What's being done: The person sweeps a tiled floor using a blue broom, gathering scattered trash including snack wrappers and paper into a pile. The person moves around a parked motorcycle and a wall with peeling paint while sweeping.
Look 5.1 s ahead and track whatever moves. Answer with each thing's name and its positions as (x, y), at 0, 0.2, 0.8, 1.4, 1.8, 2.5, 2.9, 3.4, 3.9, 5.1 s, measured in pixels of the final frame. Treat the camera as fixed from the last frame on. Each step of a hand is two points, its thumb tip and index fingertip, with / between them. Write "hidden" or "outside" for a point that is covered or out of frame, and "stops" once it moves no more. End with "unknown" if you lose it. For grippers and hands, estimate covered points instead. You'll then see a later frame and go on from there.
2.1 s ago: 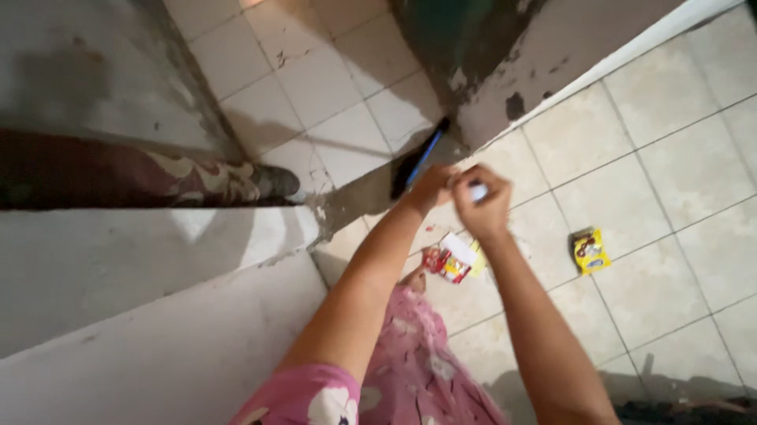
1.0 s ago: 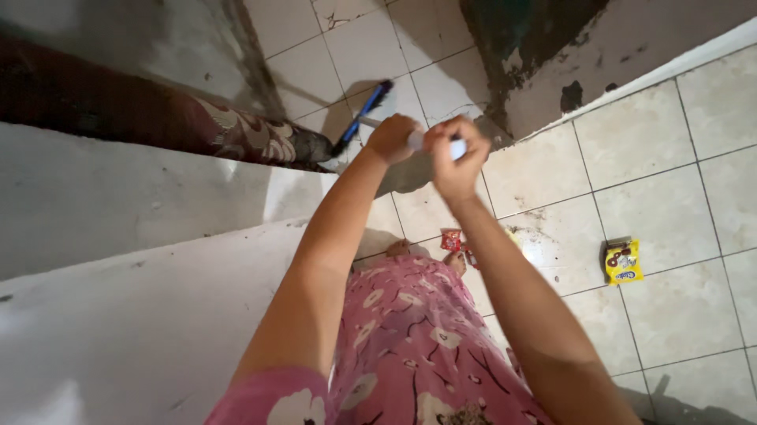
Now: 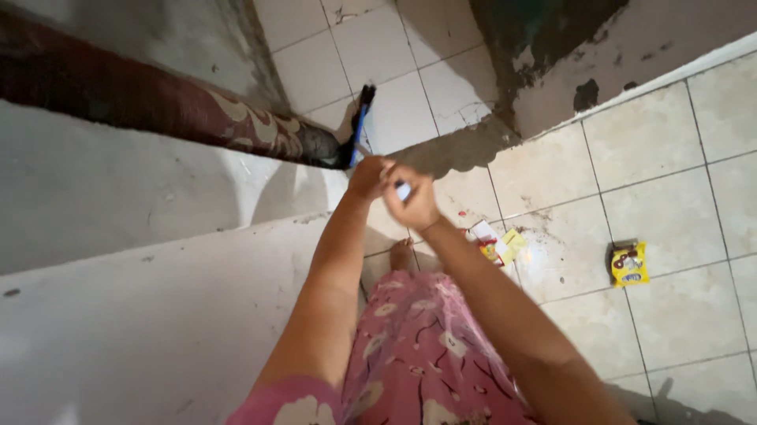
blue broom with pale handle: (365, 142) (414, 123) (385, 187) (411, 150) (467, 160) (362, 116) (407, 96) (439, 39) (537, 35) (424, 179)
left hand: (401, 174)/(395, 170) (429, 153)/(425, 146) (440, 181)/(438, 182) (466, 160)/(462, 157) (512, 158)/(508, 160) (408, 91)/(399, 81) (449, 99)/(443, 95) (489, 74)/(490, 51) (559, 86)/(571, 78) (475, 184)/(473, 182)
right hand: (388, 175)/(391, 181) (409, 138)/(417, 148) (464, 167)/(463, 177) (523, 149)/(518, 165) (556, 143)/(555, 155) (403, 57)/(405, 70) (445, 75)/(447, 75) (536, 31)/(531, 43) (577, 40)/(592, 51) (567, 191)/(555, 199)

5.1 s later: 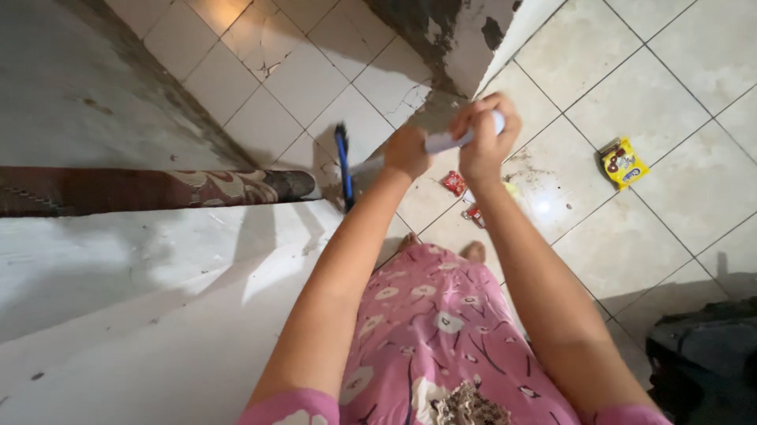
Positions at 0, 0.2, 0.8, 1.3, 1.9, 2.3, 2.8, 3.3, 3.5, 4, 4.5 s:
blue broom with pale handle: (373, 163) (387, 196) (548, 157) (438, 221) (428, 252) (418, 252) (481, 206) (467, 223) (544, 189) (515, 191) (624, 154)
red and yellow snack wrapper: (473, 215) (473, 215) (486, 207) (495, 224) (495, 224) (495, 224) (495, 224) (495, 224) (517, 208) (707, 90) (707, 90)
pale yellow paper piece: (510, 190) (510, 190) (510, 190) (510, 190) (510, 190) (510, 190) (510, 190) (510, 190) (510, 190) (510, 190) (551, 179)
left hand: (427, 150)/(425, 148) (431, 185)/(429, 185) (596, 150)/(596, 148) (476, 182)/(479, 180) (466, 208)/(470, 206) (452, 211)/(457, 208) (522, 164)/(527, 165) (502, 199)/(500, 198) (592, 164)/(593, 161) (544, 173)/(547, 169) (663, 148)/(662, 151)
right hand: (479, 109)/(474, 120) (461, 156)/(458, 168) (696, 129)/(690, 143) (557, 124)/(552, 131) (528, 147)/(526, 158) (506, 158)/(499, 172) (614, 100)/(605, 115) (564, 156)/(558, 170) (675, 124)/(668, 146) (657, 140)/(662, 150) outside

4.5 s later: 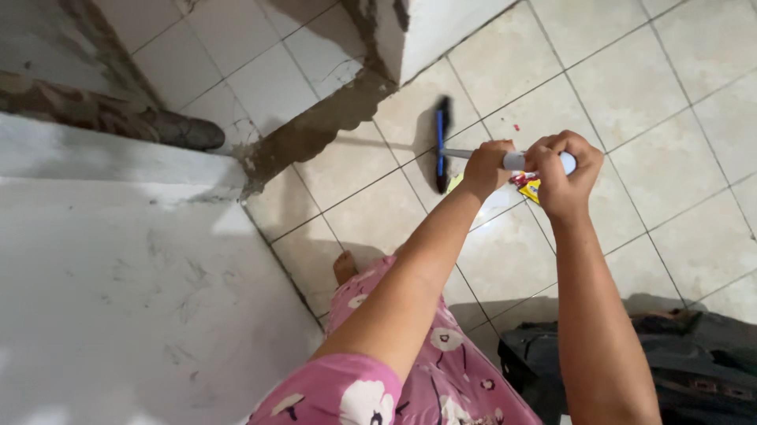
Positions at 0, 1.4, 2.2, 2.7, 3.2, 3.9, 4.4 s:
blue broom with pale handle: (464, 153) (436, 137) (557, 67) (541, 85) (660, 34) (736, 64) (628, 19)
red and yellow snack wrapper: (522, 178) (522, 178) (522, 178) (522, 178) (597, 134) (654, 101) (641, 121)
pale yellow paper piece: (455, 183) (562, 192) stops
left hand: (513, 160)/(513, 162) (480, 146)/(484, 146) (603, 104)/(604, 104) (574, 118)/(574, 120) (680, 83)/(678, 85) (750, 120)/(754, 118) (630, 68)/(627, 71)
right hand: (545, 148)/(547, 166) (588, 121)/(590, 131) (725, 43)/(722, 69) (688, 68)/(686, 80) outside outside outside

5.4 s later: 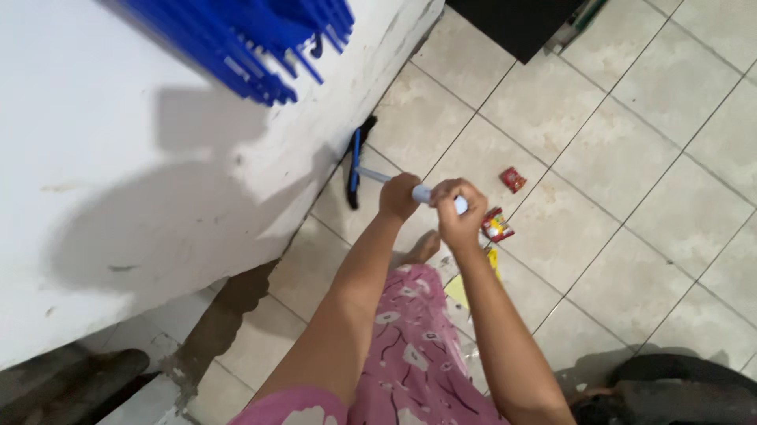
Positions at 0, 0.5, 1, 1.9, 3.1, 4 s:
blue broom with pale handle: (377, 176) (532, 134) (443, 111) (480, 15) (578, 55) (630, 109)
left hand: (425, 190)/(423, 192) (572, 166)/(573, 160) (483, 139)/(482, 141) (503, 72)/(503, 75) (587, 114)/(589, 110) (664, 142)/(659, 144)
right hand: (451, 195)/(455, 204) (613, 147)/(609, 157) (537, 120)/(539, 127) (563, 39)/(564, 47) (682, 73)/(681, 82) outside

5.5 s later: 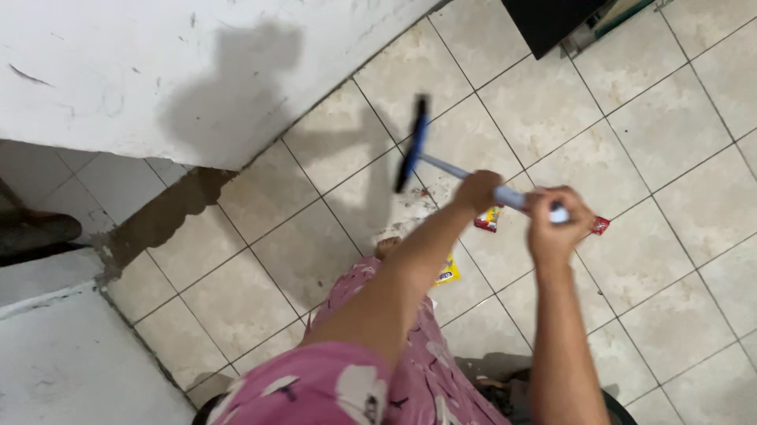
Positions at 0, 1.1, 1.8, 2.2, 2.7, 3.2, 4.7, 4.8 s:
blue broom with pale handle: (450, 169) (488, 223) (330, 232) (405, 261) (258, 275) (188, 301) (122, 389) (139, 406)
left hand: (498, 195)/(497, 195) (529, 236)/(530, 233) (386, 222)/(390, 218) (459, 243)/(461, 239) (327, 237)/(331, 236) (263, 263)/(265, 261) (179, 317)/(179, 316) (181, 331)/(181, 331)
right hand: (540, 191)/(533, 202) (527, 248)/(531, 261) (409, 259)/(413, 272) (448, 280)/(454, 296) (284, 316)/(295, 321) (181, 314)/(196, 324) (53, 394)/(87, 393) (52, 396)/(81, 396)

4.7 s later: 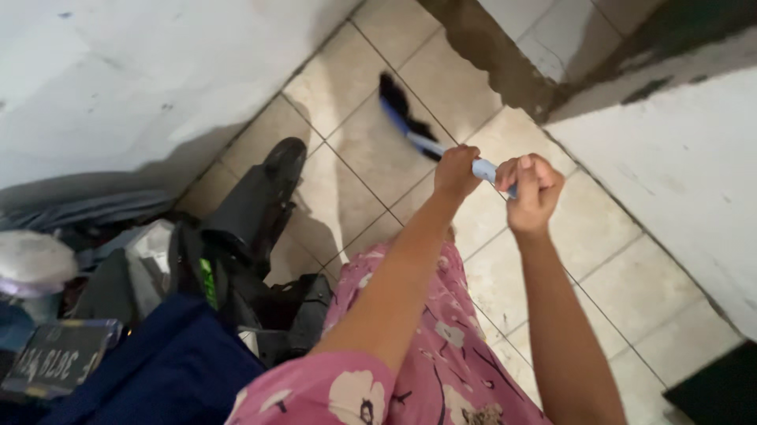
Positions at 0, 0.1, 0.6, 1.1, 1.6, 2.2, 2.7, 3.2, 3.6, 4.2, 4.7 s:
blue broom with pale handle: (428, 145) (408, 166) (414, 138) (360, 235) (444, 172) (404, 166) (432, 163) (416, 33) outside (326, 16) (342, 18)
left hand: (478, 166)/(477, 163) (462, 170)/(460, 168) (475, 138)/(476, 123) (401, 202)/(400, 194) (503, 153)/(501, 145) (458, 161)/(463, 157) (486, 152)/(490, 148) (478, 58)/(486, 52) (461, 7)/outside (402, 8)/(405, 4) (421, 12)/(423, 7)
right hand: (529, 159)/(514, 182) (513, 146)/(502, 169) (538, 125)/(527, 147) (414, 177)/(421, 195) (546, 147)/(541, 162) (496, 156)/(491, 177) (516, 137)/(513, 158) (510, 17)/(504, 49) outside outside outside

